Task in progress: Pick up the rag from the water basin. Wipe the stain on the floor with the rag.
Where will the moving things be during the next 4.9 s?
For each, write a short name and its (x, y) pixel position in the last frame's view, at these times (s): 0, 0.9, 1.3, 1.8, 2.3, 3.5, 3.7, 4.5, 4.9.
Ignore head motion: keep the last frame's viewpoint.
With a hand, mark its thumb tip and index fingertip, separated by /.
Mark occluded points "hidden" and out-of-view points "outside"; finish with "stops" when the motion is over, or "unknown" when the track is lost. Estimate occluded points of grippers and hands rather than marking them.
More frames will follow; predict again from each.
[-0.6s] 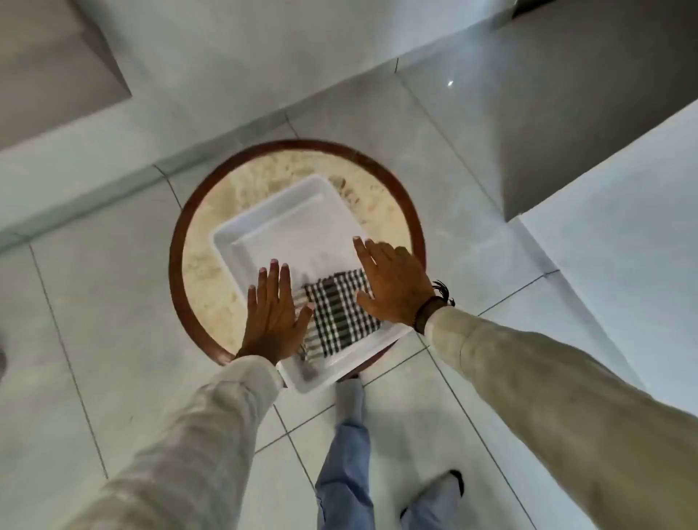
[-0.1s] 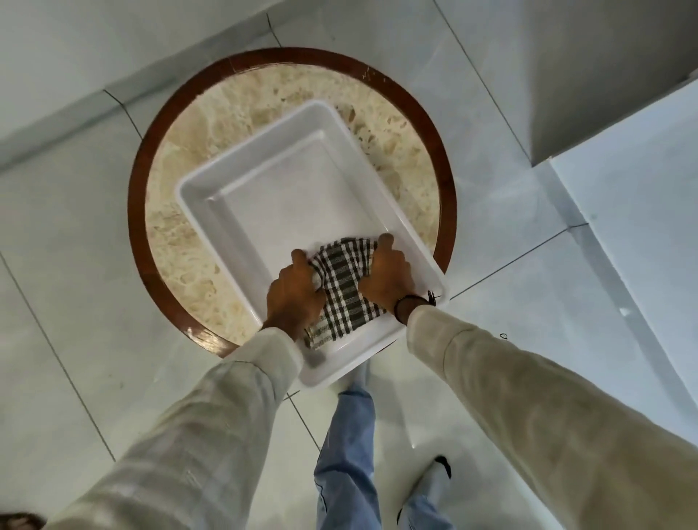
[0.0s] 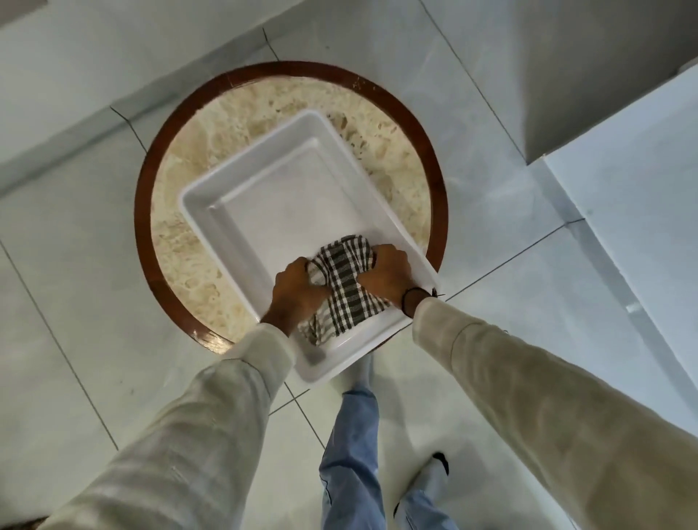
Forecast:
black and white checkered rag: (341, 287) (607, 430) (530, 398) (514, 377) (521, 382) (523, 355) (524, 344) (513, 346) (514, 347)
left hand: (327, 292)/(314, 272) (609, 411)/(619, 414) (494, 351)/(500, 334) (474, 339)/(483, 321) (463, 335)/(473, 315) (461, 331)/(471, 310) (460, 330)/(472, 310) (460, 332)/(471, 310) (466, 330)/(472, 310)
right hand: (361, 280)/(365, 268) (613, 428)/(601, 418) (539, 394)/(538, 397) (492, 367)/(513, 364) (503, 379)/(520, 370) (510, 354)/(522, 342) (508, 341)/(522, 331) (499, 346)/(510, 333) (499, 346)/(511, 334)

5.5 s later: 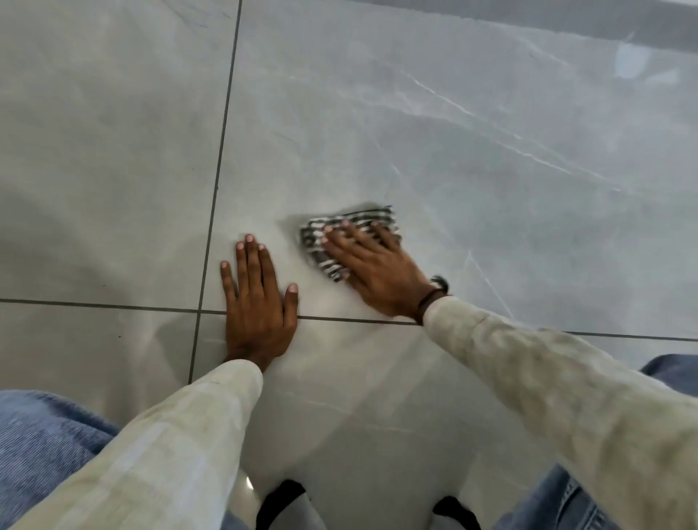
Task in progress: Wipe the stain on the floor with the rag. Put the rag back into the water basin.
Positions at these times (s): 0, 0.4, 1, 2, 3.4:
black and white checkered rag: (349, 240) (375, 238) (346, 253) hidden hidden
right hand: (346, 269)/(329, 237) (354, 262)/(352, 228) (328, 279)/(323, 246) unknown

